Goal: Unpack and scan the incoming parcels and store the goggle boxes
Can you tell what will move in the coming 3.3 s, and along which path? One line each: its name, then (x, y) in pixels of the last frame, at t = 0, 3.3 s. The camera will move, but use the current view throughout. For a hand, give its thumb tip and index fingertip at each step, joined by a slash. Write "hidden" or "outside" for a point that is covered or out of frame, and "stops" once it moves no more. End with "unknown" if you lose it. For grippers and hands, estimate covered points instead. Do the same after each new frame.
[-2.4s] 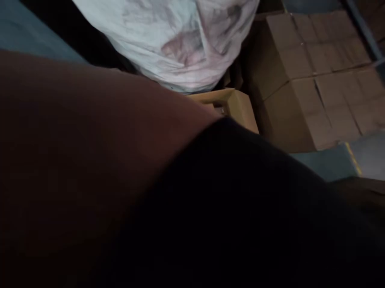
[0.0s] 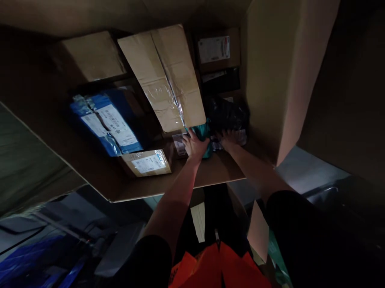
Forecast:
teal plastic mailer: (202, 136) outside
black plastic mailer: (227, 114) (143, 265)
grey-white printed mailer: (231, 139) outside
left hand: (207, 139)/(188, 128) outside
right hand: (221, 142)/(215, 132) outside/(212, 275)

